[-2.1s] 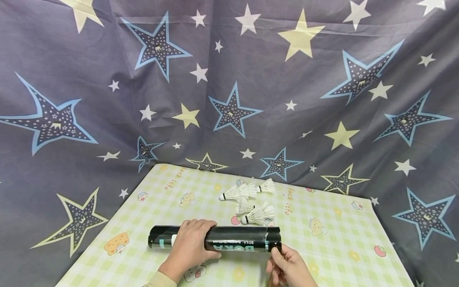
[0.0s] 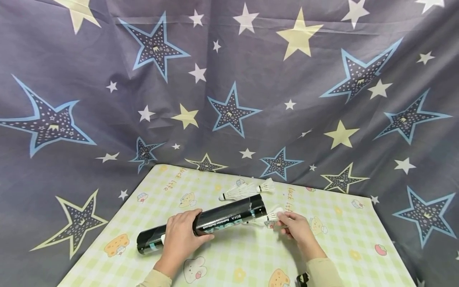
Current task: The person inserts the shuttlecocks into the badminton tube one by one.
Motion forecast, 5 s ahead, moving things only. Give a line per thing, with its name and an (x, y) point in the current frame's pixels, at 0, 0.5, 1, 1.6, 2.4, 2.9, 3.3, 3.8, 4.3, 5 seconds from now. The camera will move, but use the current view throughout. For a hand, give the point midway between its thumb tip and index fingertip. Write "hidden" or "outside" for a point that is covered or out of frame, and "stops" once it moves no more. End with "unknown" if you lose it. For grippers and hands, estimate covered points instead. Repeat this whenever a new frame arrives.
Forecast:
black badminton tube: (203, 224) (208, 228) (211, 230) (211, 230) (212, 233) stops
white feather shuttlecock: (273, 215) (290, 213) hidden hidden hidden hidden hidden hidden hidden hidden
white feather shuttlecock: (266, 187) (266, 187) (266, 187) (266, 187) (266, 187) (266, 187) (266, 187) (266, 187) (265, 187) (278, 207)
left hand: (202, 222) (207, 226) (209, 230) (210, 229) (210, 233) stops
right hand: (271, 213) (289, 216) (268, 226) (268, 231) (255, 244) (260, 239) (280, 212) (273, 191) (265, 189) (276, 209)

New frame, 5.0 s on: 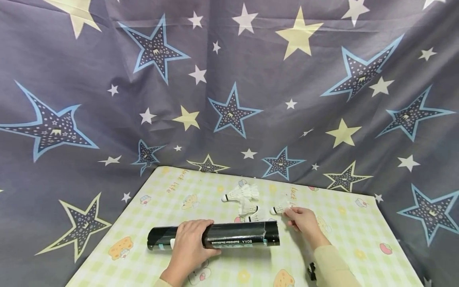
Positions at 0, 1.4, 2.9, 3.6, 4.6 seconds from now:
right hand: (279, 209) (271, 241) (259, 252) (259, 249) (266, 211)

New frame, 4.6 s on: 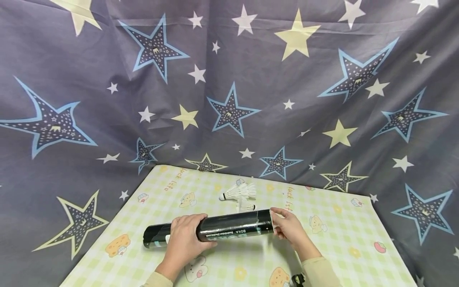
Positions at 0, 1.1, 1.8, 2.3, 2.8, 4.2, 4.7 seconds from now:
white feather shuttlecock: hidden hidden (280, 231) (290, 225) (278, 226) hidden hidden

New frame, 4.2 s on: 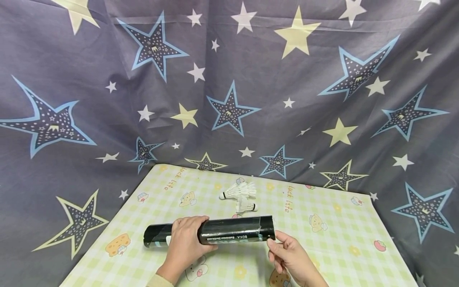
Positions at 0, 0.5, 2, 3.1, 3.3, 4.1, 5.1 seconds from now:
white feather shuttlecock: (245, 206) (245, 206) (245, 206) (288, 226) (289, 227) (288, 227) hidden
right hand: (258, 237) (257, 242) (237, 204) (291, 227) (291, 230) (292, 227) (269, 238)

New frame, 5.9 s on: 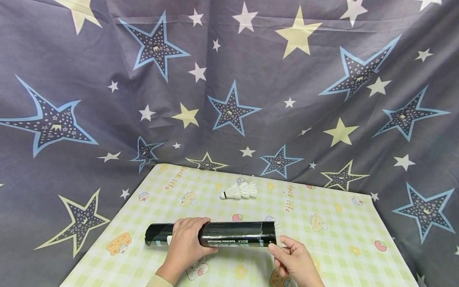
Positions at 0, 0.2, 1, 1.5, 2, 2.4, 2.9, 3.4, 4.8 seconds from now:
right hand: (262, 242) (261, 243) (256, 244) (273, 237) (277, 230) (273, 218) (259, 201) (251, 189) (251, 199)

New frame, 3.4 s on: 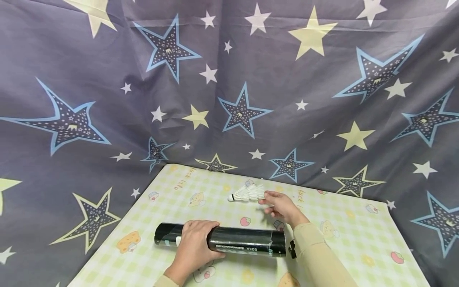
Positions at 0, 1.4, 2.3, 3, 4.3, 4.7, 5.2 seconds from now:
white feather shuttlecock: (259, 192) (261, 199) (298, 243) hidden hidden hidden hidden
right hand: (260, 192) (260, 202) (295, 246) (272, 252) (262, 251) (272, 251) (287, 230)

